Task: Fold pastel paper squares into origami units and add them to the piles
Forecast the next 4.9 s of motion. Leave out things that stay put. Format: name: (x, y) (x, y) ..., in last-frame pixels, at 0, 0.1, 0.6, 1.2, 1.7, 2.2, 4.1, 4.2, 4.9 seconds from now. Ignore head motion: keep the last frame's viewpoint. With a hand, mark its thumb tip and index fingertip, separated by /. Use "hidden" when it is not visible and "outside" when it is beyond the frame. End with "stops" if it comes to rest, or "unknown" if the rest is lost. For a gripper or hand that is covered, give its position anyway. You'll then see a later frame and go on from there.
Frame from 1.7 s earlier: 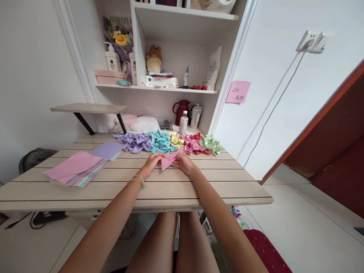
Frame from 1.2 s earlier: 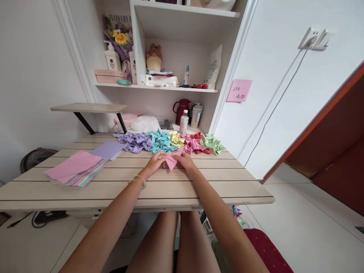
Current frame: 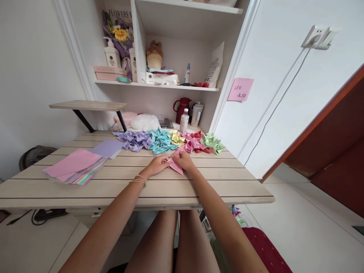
pink folded origami paper: (176, 164) (176, 164) (174, 164) (169, 159) (173, 160) (170, 157) (173, 167) stops
left hand: (173, 163)/(170, 166) (173, 164)/(170, 167) (173, 166)/(170, 168) (166, 155)/(164, 154) (168, 156)/(168, 155) (167, 156)/(166, 155) (171, 167)/(172, 166) (171, 167)/(173, 166) (172, 164)/(174, 164)
right hand: (173, 157)/(173, 158) (173, 158)/(173, 159) (172, 160)/(174, 163) (173, 155)/(173, 147) (172, 155)/(176, 152) (173, 153)/(174, 151) (168, 158)/(172, 158) stops

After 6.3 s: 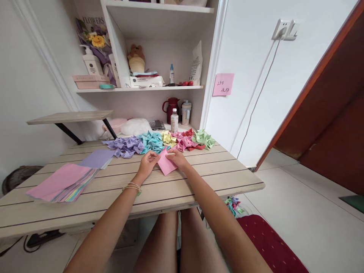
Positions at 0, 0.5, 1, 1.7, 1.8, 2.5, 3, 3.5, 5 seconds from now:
right hand: (165, 157)/(166, 153) (164, 155)/(167, 148) (163, 157)/(162, 151) (161, 163)/(160, 155) (161, 161)/(161, 155) (161, 160)/(160, 155) (164, 163)/(160, 156) (162, 161)/(158, 154) (165, 153)/(166, 154)

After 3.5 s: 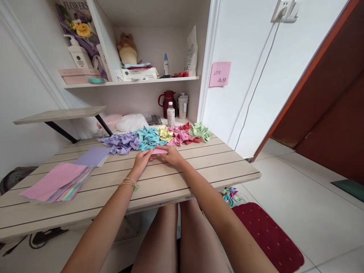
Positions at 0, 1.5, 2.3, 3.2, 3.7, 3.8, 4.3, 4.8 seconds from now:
left hand: (154, 150)/(155, 151) (155, 155)/(151, 151) (154, 151)/(154, 150) (152, 152)/(152, 151) (154, 152)/(154, 151) (151, 150)/(152, 150) (154, 154)/(153, 152) (159, 159)/(156, 148)
right hand: (159, 156)/(154, 149) (161, 148)/(162, 149) (163, 152)/(160, 152) (158, 155)/(158, 152) (161, 149)/(162, 148) (160, 151)/(161, 150) (160, 153)/(161, 150) (158, 152)/(158, 150)

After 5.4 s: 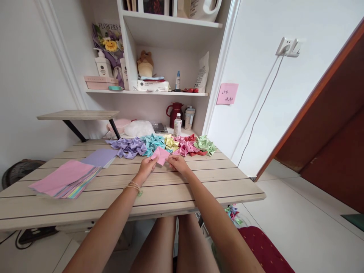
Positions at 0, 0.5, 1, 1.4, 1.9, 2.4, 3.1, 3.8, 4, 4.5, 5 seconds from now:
pink folded origami paper: (160, 156) (162, 156) (163, 164) (163, 165) (163, 167) stops
left hand: (160, 158)/(155, 165) (159, 156)/(161, 157) (162, 159)/(162, 161) (163, 162)/(162, 162) (166, 165)/(165, 166) (166, 166)/(166, 167) stops
right hand: (164, 160)/(166, 162) (165, 159)/(165, 159) (163, 161)/(164, 161) (162, 171)/(163, 162) (164, 172)/(163, 164) stops

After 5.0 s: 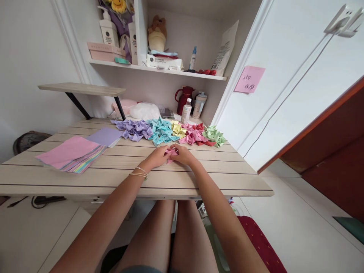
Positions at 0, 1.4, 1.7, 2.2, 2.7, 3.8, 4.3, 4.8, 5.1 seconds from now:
pink folded origami paper: (171, 154) (170, 149) (169, 148) (171, 147) (171, 147) (171, 146) (170, 147) (170, 147) (172, 151)
left hand: (174, 153)/(173, 154) (169, 146)/(165, 144) (168, 146)/(165, 145) (169, 146)/(168, 143) (168, 143)/(169, 141) (168, 150)/(170, 150) unknown
right hand: (172, 158)/(169, 151) (172, 148)/(174, 147) (171, 152)/(171, 145) (172, 148)/(172, 142) (173, 148)/(173, 143) (177, 146)/(173, 140) (174, 149)/(168, 141) (172, 147)/(174, 137) (172, 145)/(174, 138)

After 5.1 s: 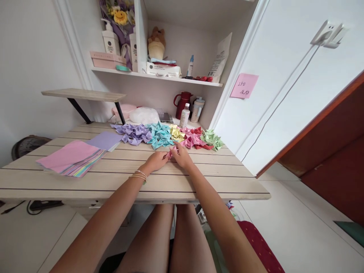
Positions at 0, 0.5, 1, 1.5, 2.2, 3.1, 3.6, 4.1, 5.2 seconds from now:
pink folded origami paper: (171, 155) (173, 154) (165, 149) (166, 148) (170, 153) (168, 156) (167, 152) (169, 153) (168, 150)
left hand: (171, 157)/(168, 163) (172, 154)/(171, 160) (163, 152)/(162, 151) (166, 153)/(165, 153) (169, 152)/(169, 156) (169, 153)/(170, 155) (170, 155)/(169, 151) unknown
right hand: (171, 149)/(172, 142) (174, 146)/(174, 141) (175, 149)/(169, 147) (168, 150)/(168, 143) (175, 149)/(173, 149) (174, 151)/(172, 152) (168, 151)/(166, 150) (170, 150)/(168, 151) (170, 153)/(169, 149)

